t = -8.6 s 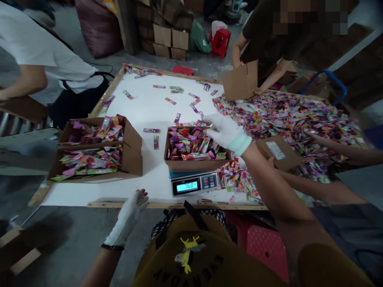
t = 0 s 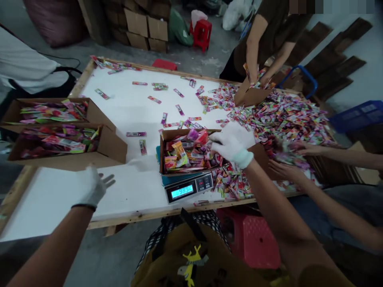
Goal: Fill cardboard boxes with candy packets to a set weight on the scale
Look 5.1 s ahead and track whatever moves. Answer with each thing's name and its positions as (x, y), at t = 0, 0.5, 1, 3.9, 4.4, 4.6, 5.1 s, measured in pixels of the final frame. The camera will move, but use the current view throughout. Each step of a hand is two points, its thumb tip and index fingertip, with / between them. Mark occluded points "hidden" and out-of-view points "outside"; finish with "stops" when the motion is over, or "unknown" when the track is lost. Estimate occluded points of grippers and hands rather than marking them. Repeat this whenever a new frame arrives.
cardboard box of candy: (263, 162) (263, 162) (263, 162) (263, 163) (205, 146) (185, 153) (188, 153)
left hand: (95, 165)/(100, 168) (127, 202)/(125, 204) (131, 164)/(133, 164) unknown
right hand: (210, 144)/(208, 146) (261, 169)/(265, 171) (254, 174)/(254, 175) (269, 181)/(262, 177) (220, 167)/(204, 160) (200, 171)/(187, 167) (212, 143)/(214, 128)

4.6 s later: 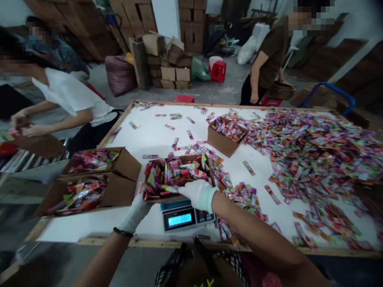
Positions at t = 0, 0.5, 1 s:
right hand: (190, 198)/(179, 192) (192, 172)/(200, 156) (168, 169)/(172, 154)

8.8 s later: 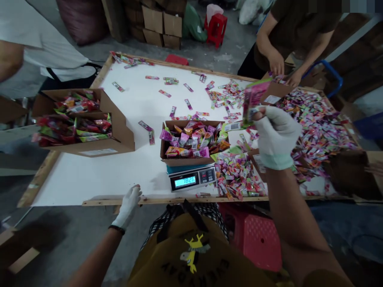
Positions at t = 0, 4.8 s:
left hand: (138, 186)/(139, 186) (170, 150)/(169, 140)
right hand: (256, 115)/(254, 113) (177, 145)/(170, 140)

